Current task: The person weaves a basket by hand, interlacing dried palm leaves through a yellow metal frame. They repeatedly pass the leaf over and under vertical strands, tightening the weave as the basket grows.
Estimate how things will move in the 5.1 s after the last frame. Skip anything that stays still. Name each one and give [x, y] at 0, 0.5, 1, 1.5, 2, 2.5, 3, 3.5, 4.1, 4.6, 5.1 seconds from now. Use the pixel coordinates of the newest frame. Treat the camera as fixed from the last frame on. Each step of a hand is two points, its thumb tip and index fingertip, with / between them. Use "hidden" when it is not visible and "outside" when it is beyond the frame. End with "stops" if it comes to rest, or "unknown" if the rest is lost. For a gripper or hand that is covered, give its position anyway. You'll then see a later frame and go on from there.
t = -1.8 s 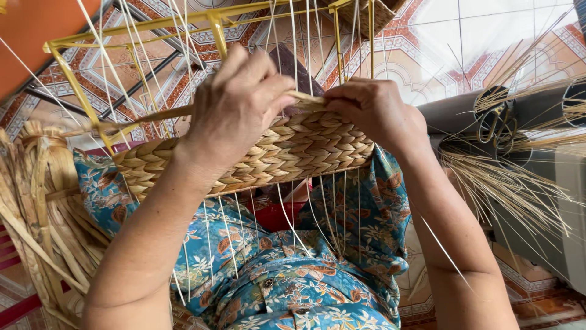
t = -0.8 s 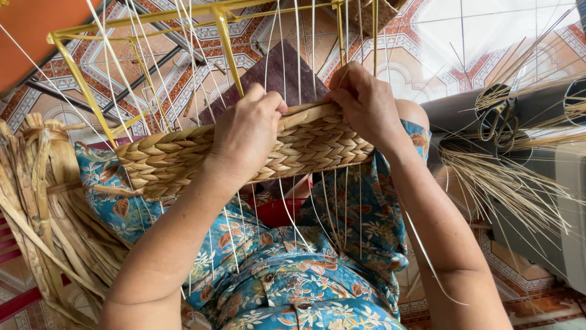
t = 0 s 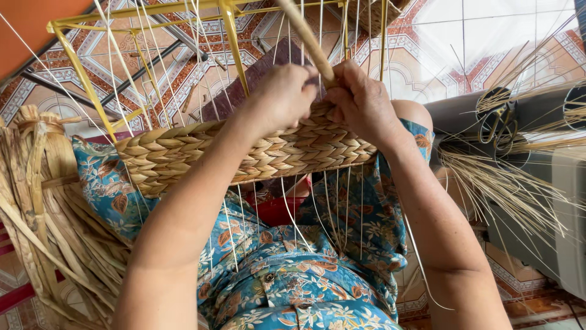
partly woven basket on yellow metal frame: [261, 142] [268, 145] [250, 139] [258, 140] [263, 142] [250, 158] [250, 187] [253, 199] [259, 184] [236, 195] [256, 171]
dried palm leaf strand: [304, 35] [230, 73] [191, 144] [307, 71] [220, 126] [267, 178] stops
dried palm leaf strand: hidden hidden hidden hidden hidden hidden hidden hidden outside [70, 229] [289, 190]
left hand: [316, 86]/[317, 82] [290, 106]/[279, 71] [285, 112]/[293, 100] [299, 86]/[307, 85] [278, 107]/[267, 104] [131, 152]/[114, 139] [124, 203]/[143, 186] [133, 206]/[148, 193] outside [81, 229]/[79, 236] [303, 190]/[303, 165]
right hand: [332, 90]/[334, 86] [324, 92]/[317, 91] [344, 62]/[336, 64] [314, 90]/[316, 89] [301, 97]/[294, 96] [380, 91]/[375, 72] [377, 112]/[374, 92] [381, 122]/[376, 111] [368, 119]/[366, 111] [372, 161]/[366, 150] [323, 175]/[316, 174]

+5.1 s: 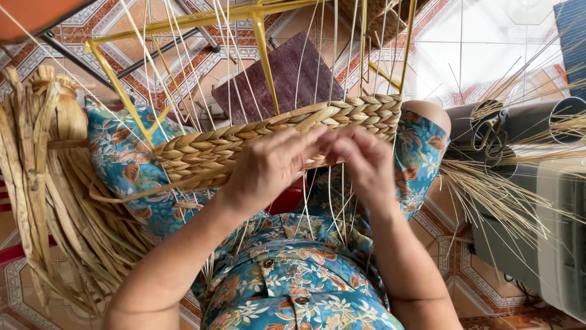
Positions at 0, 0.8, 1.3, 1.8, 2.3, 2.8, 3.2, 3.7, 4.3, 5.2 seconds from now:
partly woven basket on yellow metal frame: [279, 128] [278, 132] [276, 132] [282, 131] [281, 134] [283, 137] [279, 135] [285, 134] [278, 140] [275, 139]
dried palm leaf strand: [206, 176] [208, 154] [208, 156] [205, 130] [268, 142] [297, 120] [257, 181] [218, 138] [195, 52] [182, 155]
dried palm leaf strand: [307, 151] [331, 107] [320, 110] [299, 104] [299, 95] [326, 33] [282, 113] hidden hidden hidden
left hand: [320, 151]/[324, 126] [326, 111]/[321, 103] [317, 129]/[317, 99] [290, 109]/[285, 104] [292, 81]/[283, 88] [321, 69]/[316, 73] [271, 108]/[266, 101] [280, 107]/[280, 96] [297, 75]/[299, 80] [275, 122]/[265, 116]
right hand: [340, 139]/[332, 140] [347, 116]/[351, 112] [333, 82]/[338, 80] [316, 110]/[314, 96] [315, 110]/[320, 98] [327, 89]/[325, 85] [314, 106]/[310, 99] [308, 111]/[305, 95] [312, 98]/[315, 91] [294, 97]/[296, 93]

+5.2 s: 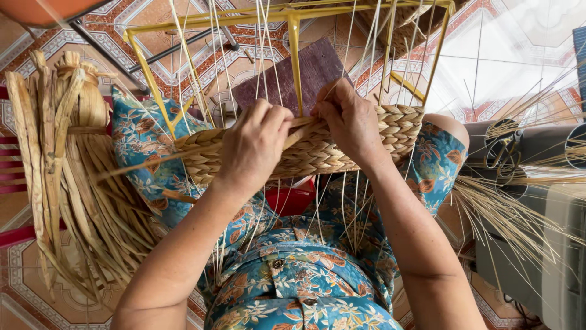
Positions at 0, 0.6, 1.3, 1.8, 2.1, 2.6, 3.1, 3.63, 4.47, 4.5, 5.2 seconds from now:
partly woven basket on yellow metal frame: [298, 142] [292, 144] [296, 143] [295, 144] [296, 143] [289, 143] [284, 143] [273, 153] [279, 146] [276, 147] [286, 143]
dried palm leaf strand: [206, 151] [268, 109] [260, 187] [257, 197] [258, 185] [168, 93] [225, 70] [145, 163] [138, 155] [138, 155] [158, 155]
left hand: [298, 125]/[290, 119] [269, 113]/[257, 104] [286, 85]/[277, 47] [250, 115]/[259, 109] [264, 179]/[268, 176] [234, 146]/[220, 137] [283, 111]/[286, 102] [211, 123]/[205, 118] outside outside [269, 141]/[267, 130]
right hand: [320, 102]/[322, 99] [302, 117]/[302, 109] [305, 97]/[308, 97] [328, 94]/[317, 92] [334, 103]/[324, 96] [289, 108]/[289, 104] [281, 110]/[280, 101] [286, 109]/[287, 102] [329, 138]/[326, 129] [326, 139]/[323, 127] [302, 119]/[301, 108]

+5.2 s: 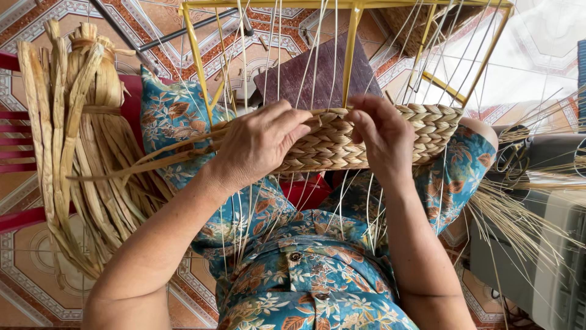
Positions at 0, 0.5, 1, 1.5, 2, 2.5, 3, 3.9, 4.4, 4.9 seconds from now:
dried palm leaf strand: [192, 142] [189, 140] [178, 136] [170, 130] [170, 123] [173, 126] [174, 125] [188, 142] [138, 174] [197, 175]
dried palm leaf strand: [174, 160] [194, 175] [183, 174] [288, 113] [258, 60] [226, 87] [247, 97] [211, 118] [211, 54] [220, 54]
left hand: [314, 135]/[313, 123] [322, 114]/[323, 106] [325, 112]/[319, 107] [281, 129]/[288, 120] [307, 107]/[307, 111] [282, 111]/[280, 90] [287, 102]/[285, 104] [287, 126]/[293, 105] [296, 105]/[281, 102] [290, 104]/[295, 111]
right hand: [351, 114]/[350, 103] [345, 119]/[353, 117] [340, 103]/[339, 100] [328, 107]/[325, 97] [319, 94]/[322, 93] [313, 96]/[317, 100] [318, 102]/[311, 94] [328, 80]/[326, 79] [302, 102]/[304, 96] [302, 99]/[300, 97]

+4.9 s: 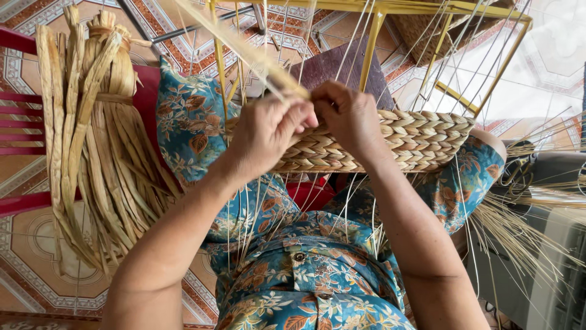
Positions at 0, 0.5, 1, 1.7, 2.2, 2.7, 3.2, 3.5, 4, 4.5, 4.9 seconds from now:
dried palm leaf strand: [210, 169] [250, 174] [251, 185] [243, 183] [238, 183] hidden hidden hidden hidden hidden hidden
dried palm leaf strand: [243, 50] [161, 152] [269, 80] [209, 139] [181, 121] [164, 125] [200, 40] [241, 55] [167, 119] [142, 121] [202, 43]
left hand: [310, 105]/[313, 112] [261, 146]/[238, 122] [289, 101]/[271, 86] [297, 119]/[283, 125] [186, 105]/[172, 104] [275, 119]/[278, 115] [295, 103]/[296, 109] [298, 99]/[306, 105] [271, 126]/[264, 110] [250, 112]/[249, 100] [280, 101]/[290, 98]
right hand: [319, 101]/[317, 98] [304, 117]/[302, 105] [305, 118]/[307, 113] [308, 112]/[310, 111] [311, 99]/[319, 98] [298, 123]/[295, 104] [306, 103]/[308, 96] [301, 102]/[302, 100] [297, 97]/[302, 96] [272, 115]/[274, 109] [292, 103]/[292, 97]

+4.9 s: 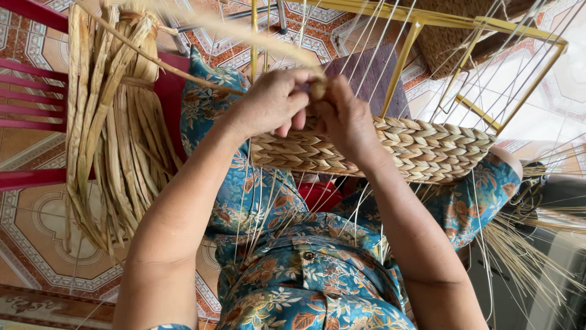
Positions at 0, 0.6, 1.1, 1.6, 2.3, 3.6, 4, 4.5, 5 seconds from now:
dried palm leaf strand: [238, 35] [353, 38] [194, 176] [186, 129] [159, 92] [214, 131] [209, 132] [207, 49] [235, 113]
left hand: [306, 99]/[316, 97] [316, 84]/[308, 86] [267, 117]/[254, 111] [280, 137]/[271, 117] [292, 111]/[276, 113] [257, 126]/[250, 113] [247, 125]/[257, 119] [259, 101]/[270, 90] [240, 119]/[221, 87]
right hand: [318, 102]/[319, 96] [323, 96]/[322, 89] [310, 102]/[308, 99] [305, 99]/[306, 92] [297, 100]/[300, 94] [287, 101]/[294, 98] [288, 106]/[286, 96] [281, 101]/[285, 94] [268, 110]/[263, 102]

